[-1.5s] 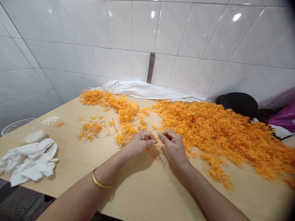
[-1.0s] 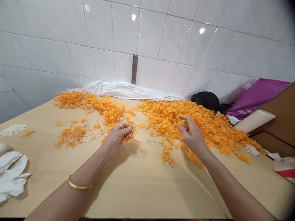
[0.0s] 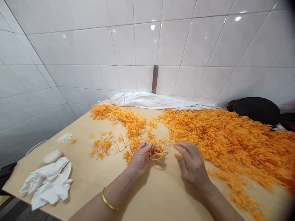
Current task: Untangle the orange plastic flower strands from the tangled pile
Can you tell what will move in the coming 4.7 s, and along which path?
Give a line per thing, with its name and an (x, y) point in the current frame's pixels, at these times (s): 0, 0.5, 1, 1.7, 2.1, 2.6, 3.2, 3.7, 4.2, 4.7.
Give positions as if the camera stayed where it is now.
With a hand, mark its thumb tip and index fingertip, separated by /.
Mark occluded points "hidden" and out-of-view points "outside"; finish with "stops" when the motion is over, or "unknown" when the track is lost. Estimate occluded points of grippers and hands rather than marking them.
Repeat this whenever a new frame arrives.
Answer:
orange plastic flower strand: (156, 152) (163, 161) (165, 166) (165, 166) (165, 170) (163, 164) (164, 166) (177, 159) (167, 170) (167, 170)
left hand: (153, 144)/(151, 146) (166, 156)/(162, 154) (165, 164)/(163, 158) (171, 164)/(169, 162) (173, 161)/(169, 168) (165, 152)/(164, 157) (162, 150)/(160, 155) (162, 155)/(162, 150) (168, 159)/(165, 162) (171, 162)/(172, 168)
right hand: (178, 155)/(174, 145) (170, 161)/(165, 153) (173, 161)/(171, 162) (170, 163)/(171, 166) (174, 157)/(174, 163) (180, 153)/(177, 152) (171, 166)/(170, 170) (175, 158)/(174, 151) (166, 165)/(168, 163) (170, 157)/(173, 159)

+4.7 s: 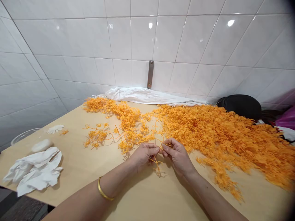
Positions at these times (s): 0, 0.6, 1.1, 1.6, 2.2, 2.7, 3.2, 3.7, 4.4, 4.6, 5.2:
orange plastic flower strand: (158, 157) (159, 158) (171, 153) (165, 154) (158, 159) (162, 163) (160, 161) (162, 169) (162, 167) (162, 167) (163, 161)
left hand: (162, 149)/(162, 154) (161, 150)/(159, 146) (153, 139)/(159, 143) (152, 141)/(150, 145) (154, 142)/(151, 146) (154, 141)/(155, 150) (150, 137)/(152, 142) (161, 150)/(155, 152) (161, 151)/(159, 151) (161, 152)/(158, 151) (158, 149)/(155, 146)
right hand: (161, 144)/(164, 146) (183, 133)/(179, 136) (170, 143)/(168, 145) (167, 146)/(167, 140) (154, 152)/(157, 157) (156, 152)/(159, 159) (160, 145)/(164, 152) (158, 148)/(158, 149) (160, 145)/(163, 152) (163, 141)/(166, 150) (163, 146)/(162, 145)

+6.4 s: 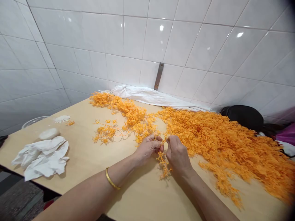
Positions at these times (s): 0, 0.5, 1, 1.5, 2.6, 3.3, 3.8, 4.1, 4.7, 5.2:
orange plastic flower strand: (163, 161) (163, 156) (160, 156) (159, 163) (152, 168) (150, 168) (151, 170) (152, 171) (151, 175) (151, 171)
branched orange plastic flower sprig: (106, 133) (106, 133) (106, 133) (106, 133) (106, 133) (112, 137) (116, 138) stops
left hand: (161, 147)/(161, 140) (158, 146)/(157, 139) (158, 146)/(159, 140) (156, 150)/(157, 140) (159, 137)/(157, 144) (157, 134)/(155, 137) (155, 136)/(151, 139) (158, 136)/(151, 139) (162, 141)/(157, 145) (161, 141)/(158, 144)
right hand: (168, 142)/(166, 145) (159, 139)/(162, 140) (161, 137)/(162, 143) (185, 123)/(185, 125) (157, 137)/(159, 146) (158, 139)/(161, 147) unknown

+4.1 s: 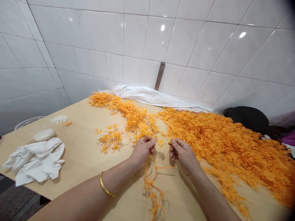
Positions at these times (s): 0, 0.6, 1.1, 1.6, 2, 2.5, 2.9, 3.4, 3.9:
orange plastic flower strand: (152, 177) (151, 182) (152, 177) (150, 172) (146, 186) (144, 189) (147, 188) (143, 182) (149, 188)
branched orange plastic flower sprig: (111, 139) (111, 139) (111, 139) (111, 139) (111, 139) (111, 139) (111, 139) (126, 144) (129, 146)
large heap of orange plastic flowers: (224, 142) (224, 142) (224, 142) (239, 146) (225, 136) (224, 141) stops
left hand: (159, 138)/(152, 142) (164, 144)/(158, 148) (163, 144)/(159, 147) (161, 139)/(160, 144) (163, 141)/(163, 149) (160, 147)/(156, 156) (164, 150)/(165, 152) (161, 144)/(156, 145) (161, 158)/(161, 153)
right hand: (171, 138)/(172, 147) (165, 140)/(168, 150) (249, 165)/(242, 164) (184, 157)/(187, 141) (185, 137)/(190, 129) (169, 139)/(170, 137) (170, 139)/(171, 148) (171, 140)/(167, 151) (168, 140)/(168, 146)

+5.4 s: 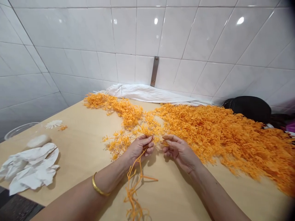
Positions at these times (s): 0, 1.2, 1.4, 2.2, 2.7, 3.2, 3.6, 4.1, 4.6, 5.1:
orange plastic flower strand: (136, 181) (141, 187) (141, 183) (145, 183) (148, 187) (147, 185) (147, 186) (146, 188) (141, 186) (140, 191)
branched orange plastic flower sprig: (119, 144) (113, 150) (113, 150) (115, 149) (119, 149) (119, 149) (120, 149) (174, 128) (156, 124) (170, 133)
left hand: (154, 138)/(153, 139) (156, 139)/(154, 142) (156, 139)/(154, 141) (158, 143)/(156, 142) (163, 148)/(158, 150) (161, 144)/(155, 147) (162, 146)/(156, 150) (162, 147)/(156, 150) (160, 146)/(164, 149) (164, 145)/(163, 152)
right hand: (165, 141)/(166, 138) (193, 111)/(197, 120) (196, 123)/(196, 124) (164, 145)/(166, 143) (170, 135)/(169, 134) (178, 133)/(175, 131) (168, 137)/(171, 144) (193, 125)/(193, 130) (151, 115)/(150, 110) (184, 135)/(184, 136)

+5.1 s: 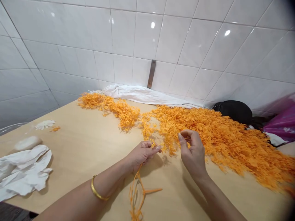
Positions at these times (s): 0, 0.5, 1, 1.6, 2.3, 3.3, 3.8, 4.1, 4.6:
orange plastic flower strand: (139, 190) (143, 193) (144, 194) (148, 200) outside (247, 171) hidden hidden hidden
tangled bunch of orange flower strands: (114, 107) (114, 107) (114, 107) (114, 107) (114, 107) (114, 107) (114, 107) (114, 107) (120, 111)
left hand: (161, 145)/(160, 152) (163, 148)/(157, 156) (160, 143)/(155, 150) (159, 147)/(153, 156) (201, 201)/(192, 211) (248, 84)/(262, 100) unknown
right hand: (180, 136)/(180, 137) (160, 147)/(165, 158) (200, 133)/(195, 132) (166, 204)/outside (205, 189)/(205, 205) (200, 178)/(196, 181) (206, 180)/(202, 180) (199, 170)/(195, 171) (164, 159)/(164, 157)

